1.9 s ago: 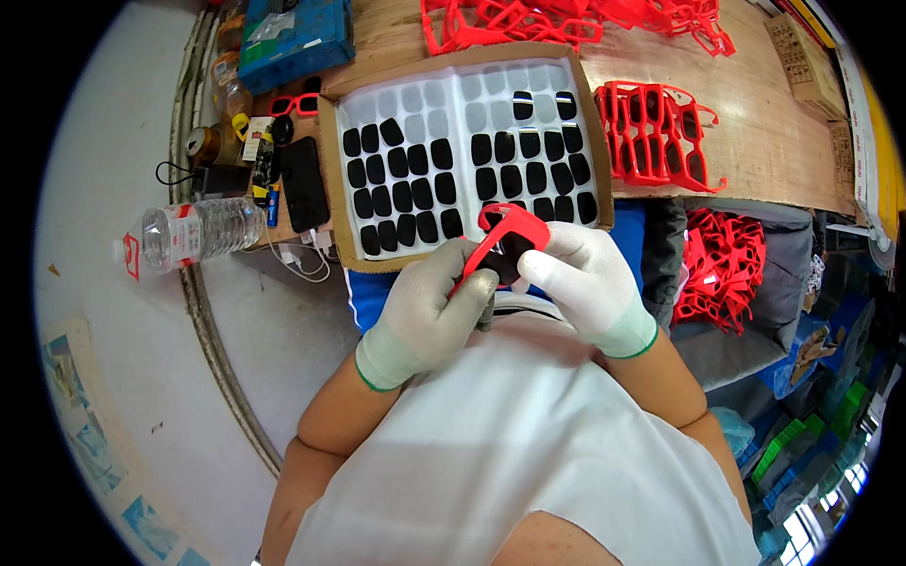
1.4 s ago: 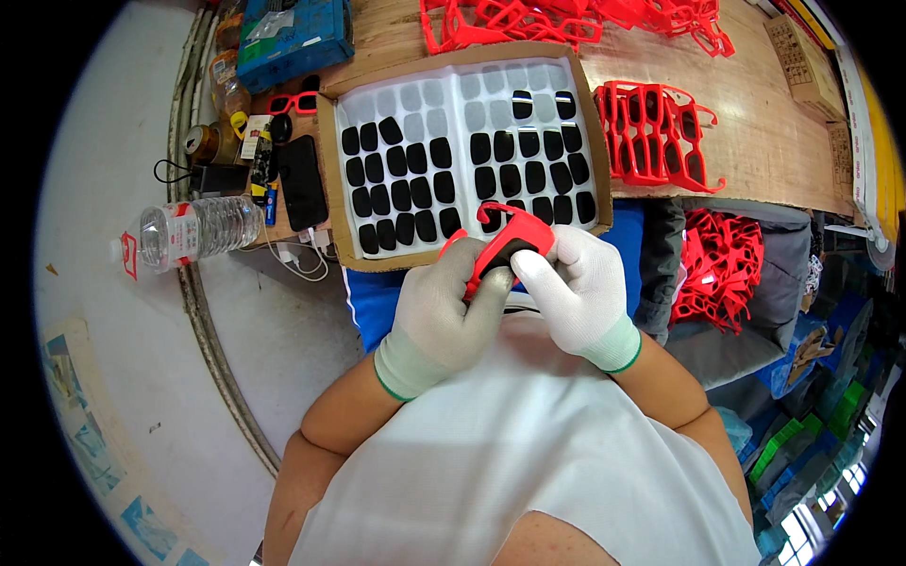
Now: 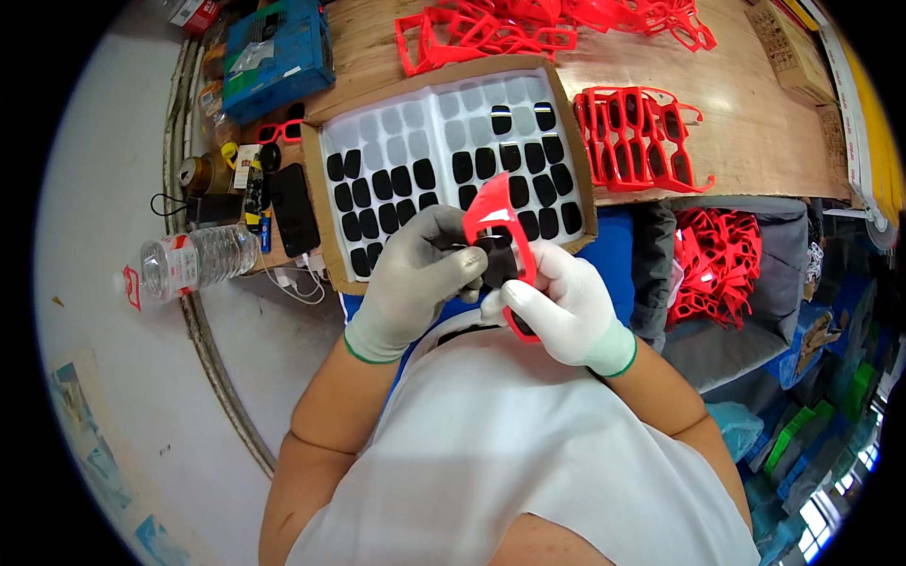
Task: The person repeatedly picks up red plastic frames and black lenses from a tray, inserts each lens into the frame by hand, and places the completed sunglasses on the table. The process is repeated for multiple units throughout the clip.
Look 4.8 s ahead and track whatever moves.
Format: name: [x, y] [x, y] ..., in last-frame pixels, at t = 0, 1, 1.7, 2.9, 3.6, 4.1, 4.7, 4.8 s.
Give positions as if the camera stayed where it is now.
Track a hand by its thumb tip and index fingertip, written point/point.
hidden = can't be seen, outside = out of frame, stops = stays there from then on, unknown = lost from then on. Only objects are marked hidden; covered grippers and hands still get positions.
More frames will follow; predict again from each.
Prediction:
red sunglasses frame: [511, 266] [485, 256] [473, 272] [609, 141] [641, 138] hidden hidden hidden
red sunglasses frame: [416, 44] [416, 44] [416, 44] [416, 44] [386, 15] [415, 170] [451, 237] [472, 248]
black lens: [497, 260] [481, 262] [469, 283] hidden hidden hidden hidden hidden
black lens: [501, 119] [501, 119] [501, 119] [501, 119] [501, 119] [502, 120] [496, 267] [490, 267]
left hand: [477, 253]/[478, 243] [472, 259]/[477, 252] [456, 282]/[470, 269] [467, 133]/[459, 111] [373, 13]/[379, 17] [407, 210]/[407, 198] [442, 275]/[451, 263] [465, 286]/[474, 274]
right hand: [512, 289]/[496, 269] [504, 272]/[490, 273] [492, 297]/[499, 320] [624, 198]/[626, 151] [660, 136]/[660, 132] [503, 137]/[509, 115] [500, 269]/[492, 235] [500, 270]/[492, 248]

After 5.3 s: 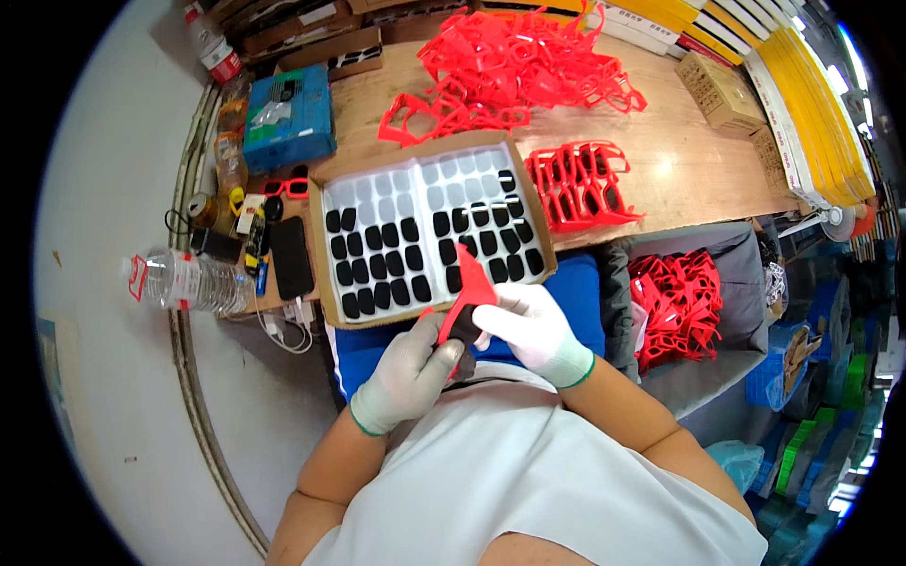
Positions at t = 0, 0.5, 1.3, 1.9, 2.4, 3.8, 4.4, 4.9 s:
red sunglasses frame: [463, 308] [448, 303] [424, 303] [443, 314] [439, 308] [474, 278] [510, 279] [451, 287]
black lens: [466, 324] [446, 315] [424, 315] [441, 323] [435, 312] [512, 288] [527, 309] [471, 322]
black lens: [348, 219] [348, 219] [348, 219] [348, 219] [348, 219] [349, 216] [432, 268] [450, 289]
left hand: [455, 345]/[466, 327] [435, 330]/[442, 316] [408, 329]/[409, 318] [418, 340]/[431, 334] [436, 331]/[430, 320] [350, 215]/[332, 211] [418, 264]/[414, 257] [437, 294]/[449, 281]
right hand: [476, 315]/[463, 317] [460, 314]/[454, 318] [434, 304]/[415, 303] [457, 316]/[434, 318] [448, 314]/[443, 318] [526, 297]/[512, 299] [517, 322]/[502, 262] [470, 312]/[453, 309]

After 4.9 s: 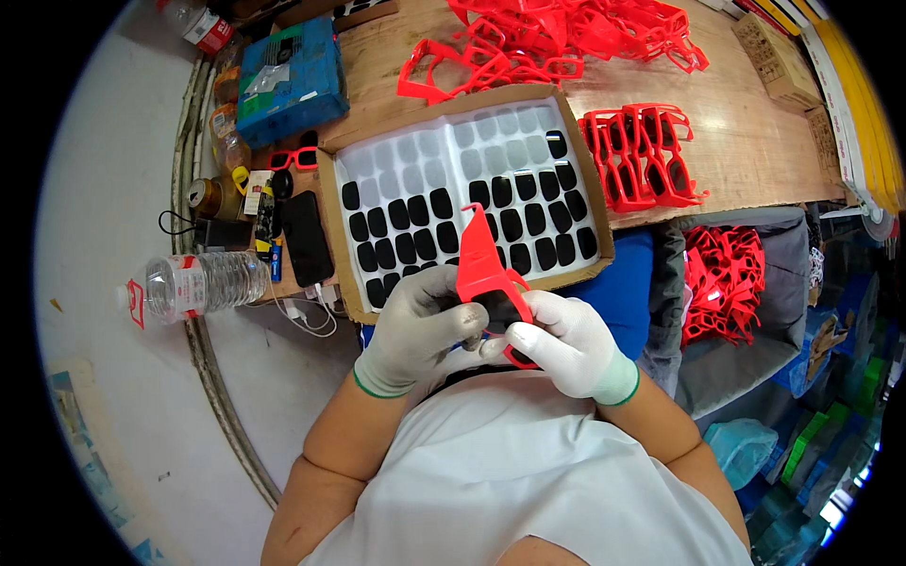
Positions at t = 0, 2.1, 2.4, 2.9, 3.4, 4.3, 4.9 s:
red sunglasses frame: [495, 294] [469, 283] [479, 289] [437, 300] [486, 271] [466, 319] [452, 321]
black lens: [495, 308] [485, 303] [483, 303] [448, 355] [486, 299] [463, 343] [487, 358]
left hand: [479, 314]/[494, 292] [460, 284]/[464, 293] [467, 288]/[469, 295] [421, 313]/[435, 309] [475, 279]/[485, 279] [450, 313]/[463, 316] [439, 342]/[458, 330]
right hand: [519, 331]/[497, 323] [492, 318]/[488, 324] [500, 317]/[499, 325] [475, 347]/[473, 361] [517, 306]/[523, 321] [494, 349]/[479, 346] [475, 361]/[477, 381]

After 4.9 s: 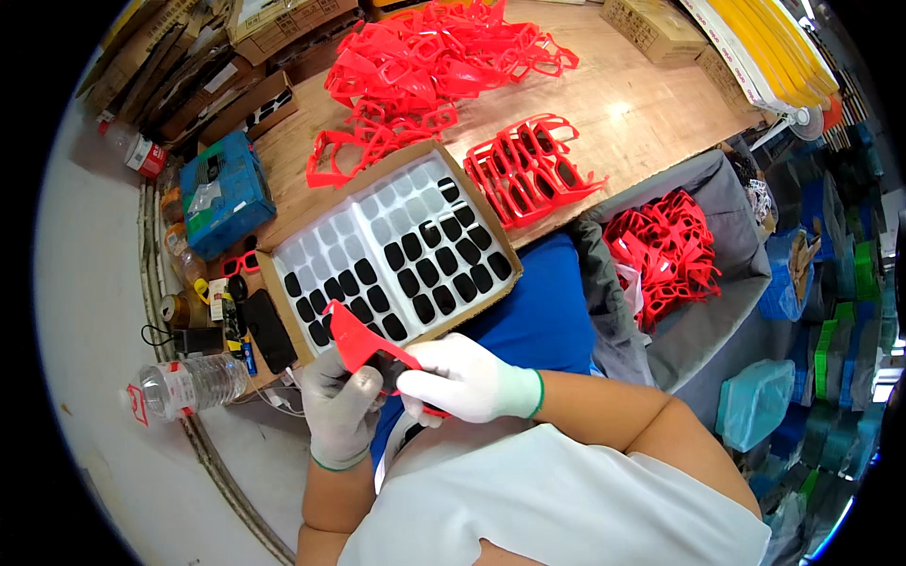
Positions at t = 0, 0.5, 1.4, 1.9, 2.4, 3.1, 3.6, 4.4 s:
red sunglasses frame: [377, 357] [398, 335] [400, 335] [396, 331] [391, 317] [433, 331] [427, 303] [533, 148]
red sunglasses frame: [334, 158] [334, 158] [334, 158] [334, 158] [334, 158] [334, 158] [334, 158] [302, 139]
black lens: [385, 368] [393, 339] [400, 351] [395, 348] [392, 333] [423, 326] [429, 314] hidden
left hand: [368, 374]/[383, 362] [390, 348]/[395, 341] [393, 362]/[404, 356] [392, 360]/[394, 349] [391, 348]/[391, 339] [411, 348]/[412, 318] [430, 334]/[425, 296] [280, 133]/[286, 139]
right hand: [406, 384]/[416, 402] [411, 356]/[417, 370] [411, 363]/[416, 366] [413, 362]/[416, 362] [414, 348]/[424, 353] [457, 355]/[430, 344] [468, 346]/[421, 291] [546, 155]/[546, 136]

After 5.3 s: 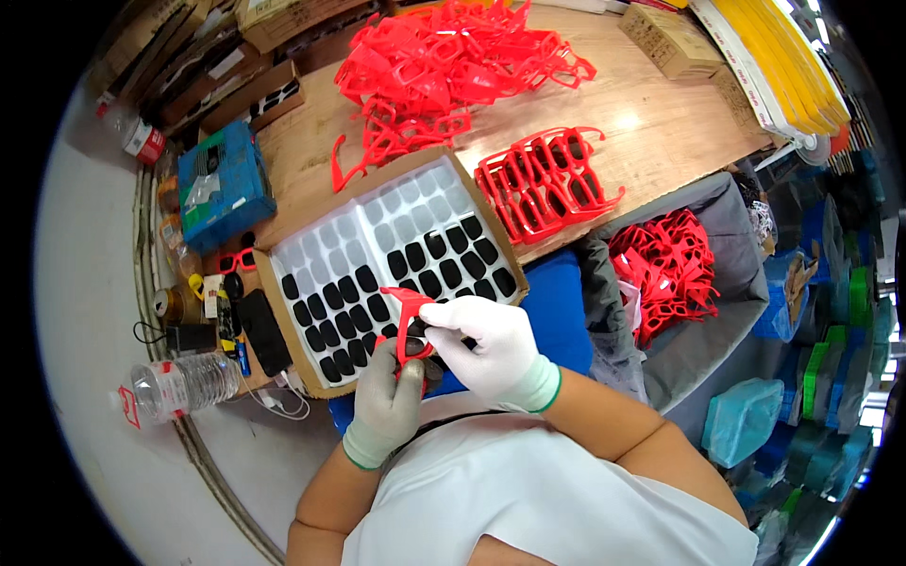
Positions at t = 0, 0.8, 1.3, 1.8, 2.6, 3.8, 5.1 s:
red sunglasses frame: [411, 333] [403, 349] [428, 355] [434, 349] [431, 366] [424, 364] [439, 370]
black lens: [422, 331] [424, 356] [435, 365] [442, 364] [435, 389] [424, 376] [437, 391]
left hand: [412, 362]/[417, 347] [398, 367]/[402, 347] [417, 383]/[434, 370] [433, 379]/[433, 370] [418, 402]/[434, 402] [411, 394]/[425, 377] [427, 404]/[440, 393]
right hand: [434, 336]/[423, 315] [427, 343]/[432, 324] [448, 351]/[431, 356] [455, 357]/[441, 358] [455, 384]/[436, 386] [438, 364]/[425, 370] [454, 375]/[431, 365]

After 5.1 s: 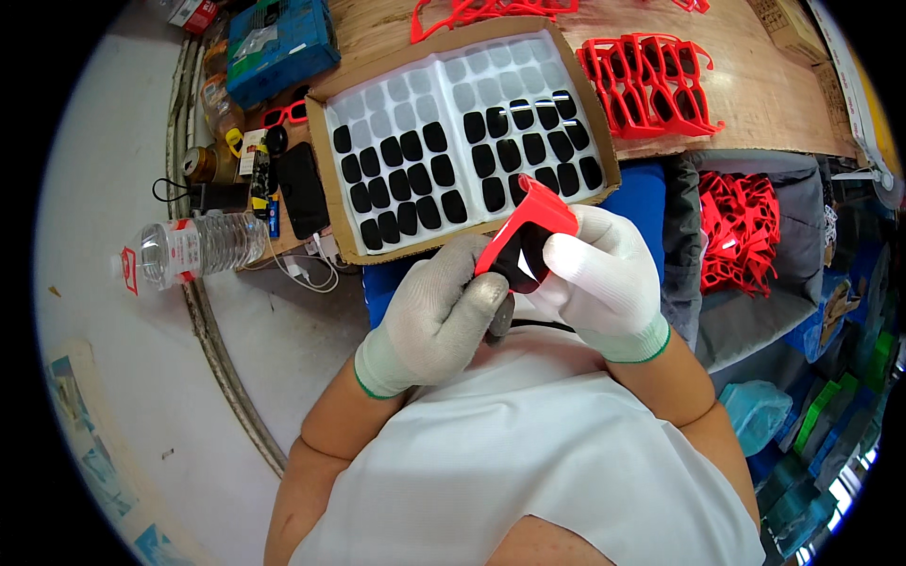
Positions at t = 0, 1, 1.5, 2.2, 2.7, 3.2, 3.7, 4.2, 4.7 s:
red sunglasses frame: [517, 241] [505, 227] [508, 221] [500, 215] [504, 208] [490, 217] [548, 131] [514, 198] [481, 209]
black lens: [521, 258] [510, 242] [514, 240] [501, 235] [510, 224] [531, 236] [578, 174] [541, 273] [527, 275]
black lens: [341, 139] [341, 139] [341, 139] [341, 139] [341, 139] [341, 139] [348, 131] [499, 217] [486, 219]
left hand: [497, 278]/[513, 269] [503, 262]/[500, 246] [498, 244]/[499, 262] [501, 250]/[489, 245] [488, 245]/[491, 214] [425, 123]/[416, 119] [347, 141]/[343, 133] [487, 214]/[490, 179] [464, 221]/[480, 207]
right hand: [546, 242]/[515, 228] [524, 237]/[516, 232] [525, 241]/[513, 241] [509, 231]/[521, 240] [509, 234]/[502, 229] [554, 236]/[542, 222] [596, 193]/[561, 160] [523, 228]/[514, 222] [517, 235]/[494, 238]

